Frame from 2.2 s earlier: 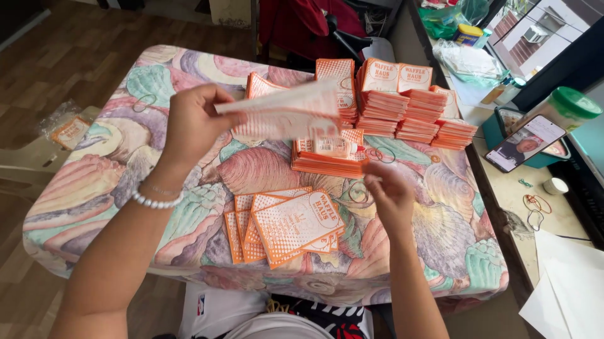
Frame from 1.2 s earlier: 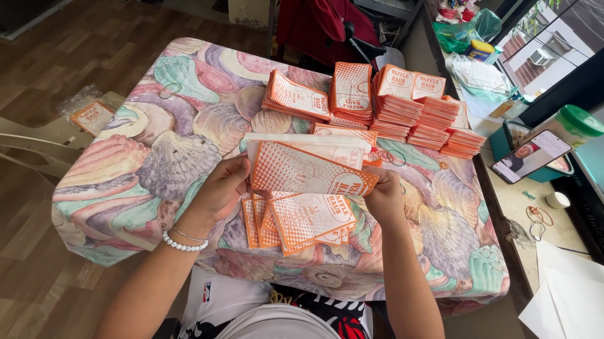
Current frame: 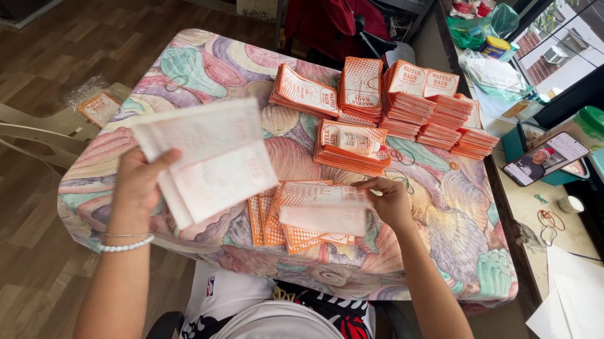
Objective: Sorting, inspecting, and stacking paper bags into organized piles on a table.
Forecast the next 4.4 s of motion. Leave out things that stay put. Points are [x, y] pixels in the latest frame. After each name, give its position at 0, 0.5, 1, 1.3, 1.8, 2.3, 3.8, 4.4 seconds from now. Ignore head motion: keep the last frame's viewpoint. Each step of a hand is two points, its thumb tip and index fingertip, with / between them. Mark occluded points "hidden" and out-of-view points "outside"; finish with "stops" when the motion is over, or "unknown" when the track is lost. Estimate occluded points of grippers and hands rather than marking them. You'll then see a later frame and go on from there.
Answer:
orange and white paper bag: [208, 160] [279, 186] [223, 152] [312, 204] [311, 210] [311, 210] hidden hidden
orange and white paper bag: [324, 207] [344, 216] hidden hidden hidden hidden hidden hidden
orange and white paper bag: hidden [289, 188] [333, 217] [333, 228] [336, 233] [336, 233] hidden hidden
orange and white paper bag: hidden hidden hidden hidden hidden [302, 93] [313, 189] [226, 139]
orange and white paper bag: hidden hidden hidden hidden hidden hidden [319, 197] [324, 213]
left hand: [181, 155]/[174, 146] [250, 167]/[243, 160] [195, 154]/[199, 144] [264, 193]/[290, 192] [283, 172]/[314, 165] [275, 95]/[281, 96] [277, 170]/[282, 164] [191, 131]/[193, 132]
right hand: [362, 191]/[356, 189] [329, 179]/[334, 167] [365, 200]/[355, 202] [370, 205]/[352, 202] [375, 208]/[357, 200] [372, 210]/[357, 200] [349, 178]/[351, 165] [360, 207]/[339, 200]

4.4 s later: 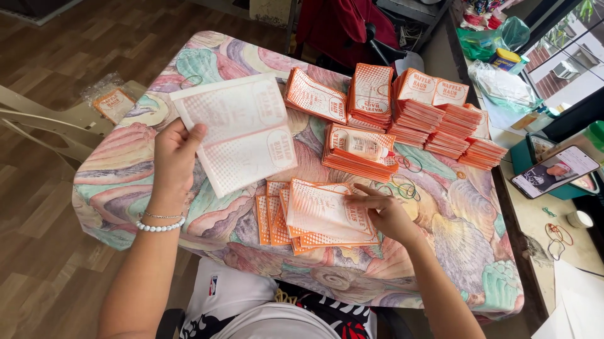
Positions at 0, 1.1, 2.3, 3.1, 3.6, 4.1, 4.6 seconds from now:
stack of orange and white paper bags: [288, 221] [288, 221] [288, 221] [322, 205] [309, 197] stops
orange and white paper bag: [238, 134] [315, 170] [325, 187] [323, 201] [322, 196] stops
orange and white paper bag: hidden hidden hidden [322, 87] [322, 87] [323, 90] [340, 99]
left hand: [205, 124]/[206, 125] [281, 141]/[283, 141] [291, 169]/[291, 168] [298, 172]/[284, 159] [292, 112]/[302, 88] [293, 100]/[300, 90] [297, 98]/[297, 93]
right hand: [366, 207]/[346, 200] [354, 169]/[359, 174] [363, 176]/[363, 170] [346, 239]/[335, 172] [335, 224]/[330, 165] [360, 177]/[362, 117] [379, 132]/[393, 98]

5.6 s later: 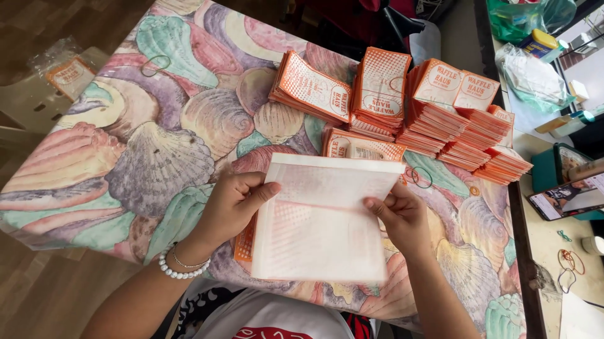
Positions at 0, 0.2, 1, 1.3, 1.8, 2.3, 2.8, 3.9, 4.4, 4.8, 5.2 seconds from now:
orange and white paper bag: [323, 217] [322, 215] [307, 200] [314, 204] [237, 197] [321, 254] [322, 259] stops
orange and white paper bag: hidden hidden hidden [321, 207] [334, 247] [317, 216] hidden hidden hidden hidden hidden
orange and white paper bag: hidden hidden hidden hidden hidden hidden [319, 86] [329, 176] [326, 183] [326, 181] [259, 102]
orange and white paper bag: hidden hidden hidden hidden hidden hidden hidden hidden hidden [339, 185] [333, 222]
left hand: [270, 184]/[266, 206] [262, 189]/[262, 206] [258, 169]/[254, 196] [259, 182]/[257, 203] [185, 174]/[189, 181] [278, 257]/[296, 240] [292, 103]/[300, 93] [289, 146]/[292, 140] [283, 152]/[284, 152] [281, 151]/[283, 151] [211, 84]/[206, 90]
right hand: [369, 198]/[370, 190] [363, 201]/[364, 205] [360, 201]/[367, 185] [366, 192]/[366, 202] [371, 226]/[365, 227] [384, 231]/[362, 226] [390, 181]/[376, 181] [375, 149]/[391, 122] [370, 171]/[375, 158] [380, 174]/[384, 174] [374, 210]/[365, 206]

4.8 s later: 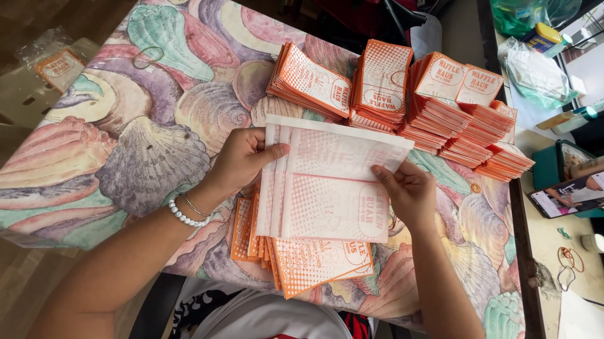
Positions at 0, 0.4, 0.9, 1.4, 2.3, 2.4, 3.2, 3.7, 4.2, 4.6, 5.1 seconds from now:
stack of orange and white paper bags: [300, 261] [300, 261] [300, 261] [300, 261] [333, 241] [332, 242] [308, 224] [303, 220] [297, 217] [295, 213] [306, 209]
orange and white paper bag: [326, 179] [257, 98] [322, 186] [265, 157] [334, 235] [333, 235] hidden hidden hidden hidden hidden
orange and white paper bag: [340, 184] [333, 222] [322, 268] [322, 268] hidden hidden hidden hidden hidden hidden hidden
orange and white paper bag: hidden hidden [328, 192] [349, 225] hidden hidden hidden hidden hidden hidden hidden
left hand: [280, 148]/[281, 148] [206, 78]/[201, 84] [274, 138]/[259, 154] [237, 109]/[240, 116] [287, 234]/[254, 170] [287, 248]/[255, 177] [298, 236]/[255, 177] [301, 223]/[282, 183] [278, 219]/[270, 190] [274, 232]/[259, 177] [283, 239]/[280, 200]
right hand: [381, 172]/[385, 172] [375, 209]/[366, 205] [374, 166]/[380, 148] [385, 215]/[382, 205] [319, 237]/[320, 174] [317, 241]/[316, 176] [324, 217]/[312, 191] [316, 216]/[300, 183] [336, 216]/[315, 186] [331, 224]/[314, 186] [312, 231]/[292, 195]

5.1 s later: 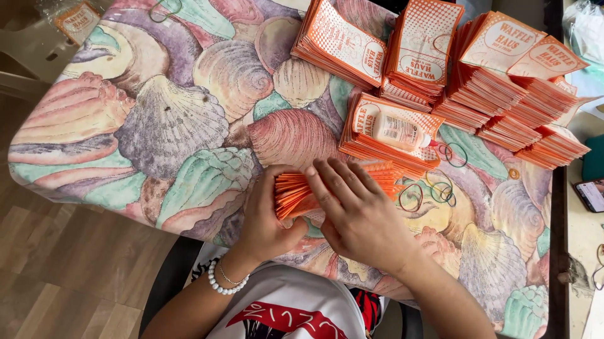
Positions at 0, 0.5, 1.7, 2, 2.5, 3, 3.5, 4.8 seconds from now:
stack of orange and white paper bags: [326, 188] [322, 194] [349, 193] [333, 193] [340, 189] [338, 220] [339, 217] [321, 207]
left hand: [297, 215]/[296, 174] [287, 224]/[296, 178] [311, 205]/[309, 186] [310, 216]/[308, 184] [344, 209]/[331, 163] [326, 197]/[317, 178] [320, 251]/[319, 204] [301, 246]/[322, 190]
right hand: [328, 209]/[309, 170] [314, 200]/[300, 178] [432, 223]/[447, 146] [350, 214]/[337, 163] [345, 207]/[344, 184] [351, 195]/[343, 195] [339, 200]/[332, 176] [320, 218]/[321, 178]

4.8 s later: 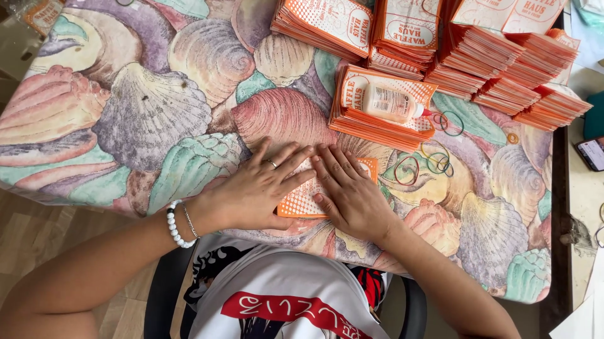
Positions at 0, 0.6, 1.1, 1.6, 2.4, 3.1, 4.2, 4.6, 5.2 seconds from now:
stack of orange and white paper bags: [316, 188] [313, 188] [311, 188] [321, 191] [337, 157] [329, 148] [344, 145] [341, 168] [352, 185]
left hand: [297, 229]/[314, 170] [297, 199]/[315, 169] [289, 207]/[308, 170] [292, 207]/[298, 152] [309, 196]/[277, 113] [300, 156]/[309, 155] [343, 170]/[325, 130] [300, 156]/[306, 164] [319, 179]/[314, 176]
right hand: [314, 199]/[312, 158] [304, 211]/[313, 156] [304, 212]/[312, 156] [317, 183]/[321, 155] [339, 161]/[342, 141] [345, 164]/[336, 113] [352, 157]/[359, 157] [371, 159]/[368, 128] [366, 147]/[372, 136]

